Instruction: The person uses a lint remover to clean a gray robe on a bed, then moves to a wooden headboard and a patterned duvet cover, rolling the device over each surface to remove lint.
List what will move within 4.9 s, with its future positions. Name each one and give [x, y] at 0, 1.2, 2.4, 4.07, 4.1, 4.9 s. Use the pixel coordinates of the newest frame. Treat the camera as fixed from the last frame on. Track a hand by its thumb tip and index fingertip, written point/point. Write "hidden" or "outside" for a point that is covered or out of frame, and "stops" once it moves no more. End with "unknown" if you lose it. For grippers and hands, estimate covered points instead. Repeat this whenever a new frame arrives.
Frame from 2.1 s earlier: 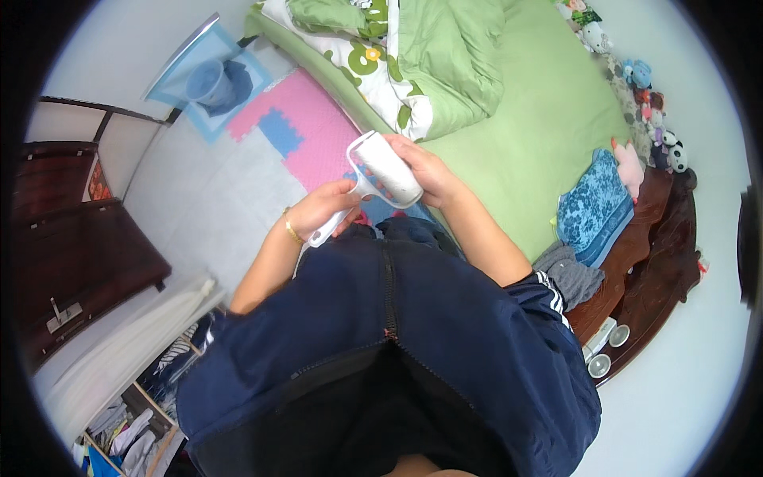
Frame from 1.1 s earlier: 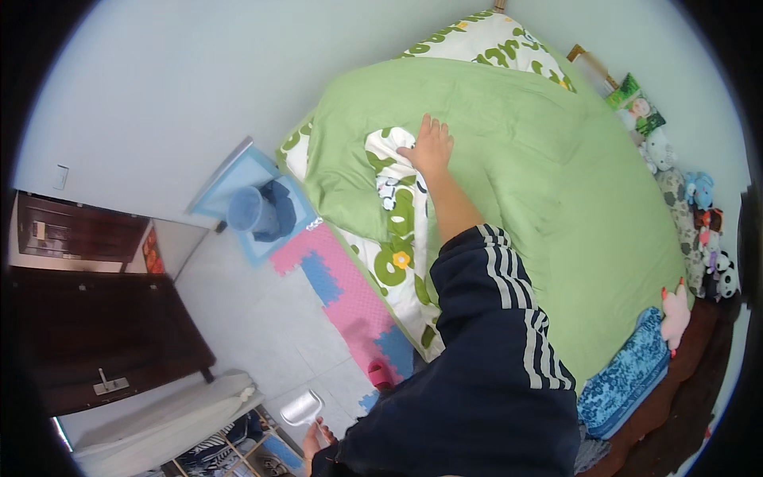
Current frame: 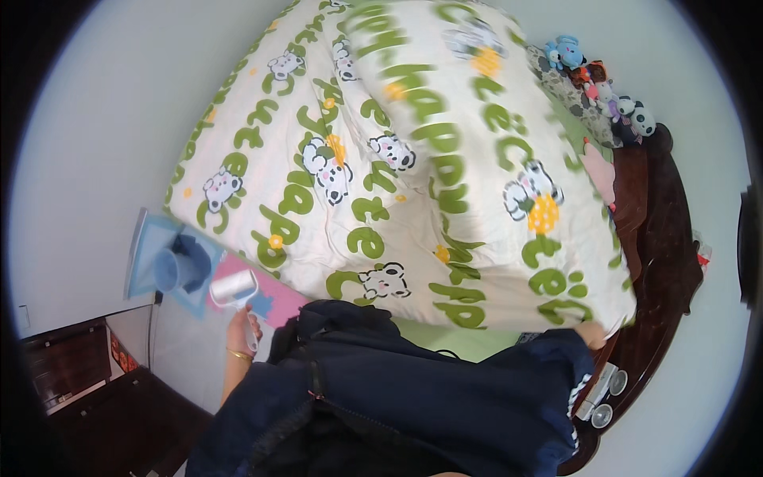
white lint roller: [235, 291] [199, 374] [175, 291] [364, 264] [360, 277] [361, 184]
green and white panda-print duvet: [405, 179] [367, 185] [201, 218] [290, 154] [292, 155] [74, 262]
left hand: [240, 310]/[246, 308] [212, 378]/[215, 378] [167, 336]/[170, 329] [156, 223]/[156, 235] [155, 223]/[157, 234] [146, 269]/[146, 273]
right hand: [583, 329]/[585, 332] [519, 282]/[513, 284] [186, 301]/[188, 288] [363, 281]/[374, 277] [359, 293]/[369, 291] [347, 200]/[365, 205]

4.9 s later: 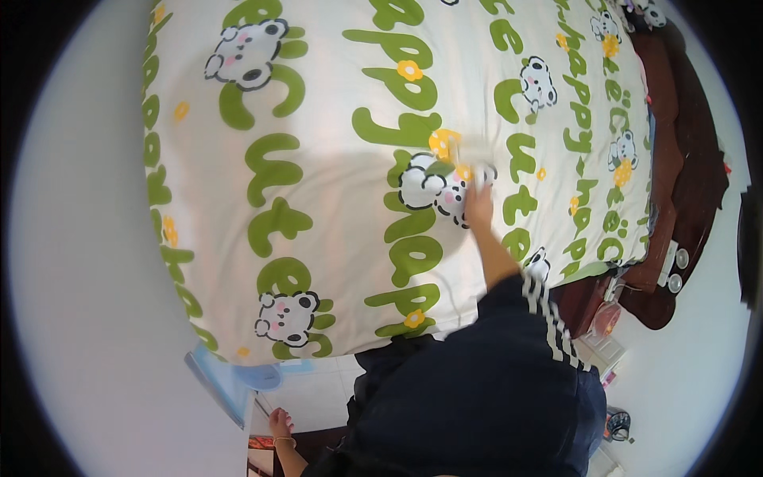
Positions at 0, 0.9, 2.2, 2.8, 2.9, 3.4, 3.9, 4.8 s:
white lint roller: [473, 159] [245, 73] outside outside outside outside [246, 466] outside
left hand: [279, 408]/[279, 407] [342, 427]/[341, 425] [410, 437]/[412, 434] [361, 455]/[363, 451] [357, 458]/[358, 453] outside outside outside
right hand: [472, 188]/[489, 182] [241, 117]/[251, 105] outside outside outside outside [250, 467]/[249, 464] [178, 476]/[175, 474]

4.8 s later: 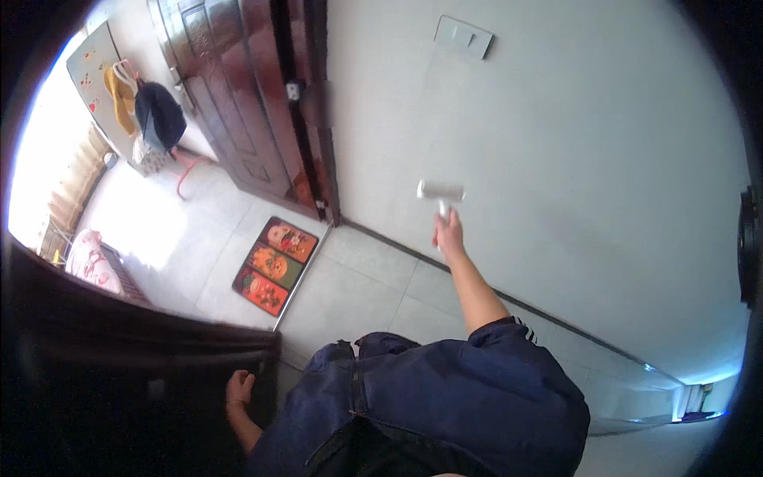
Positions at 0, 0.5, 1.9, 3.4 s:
white lint roller: [441, 196] [551, 140] [319, 207] [136, 240]
left hand: [255, 373]/[250, 372] [307, 276]/[300, 275] [237, 306]/[236, 311] [130, 371]/[136, 367]
right hand: [442, 218]/[446, 213] [538, 158]/[546, 156] [328, 212]/[332, 209] [138, 237]/[140, 232]

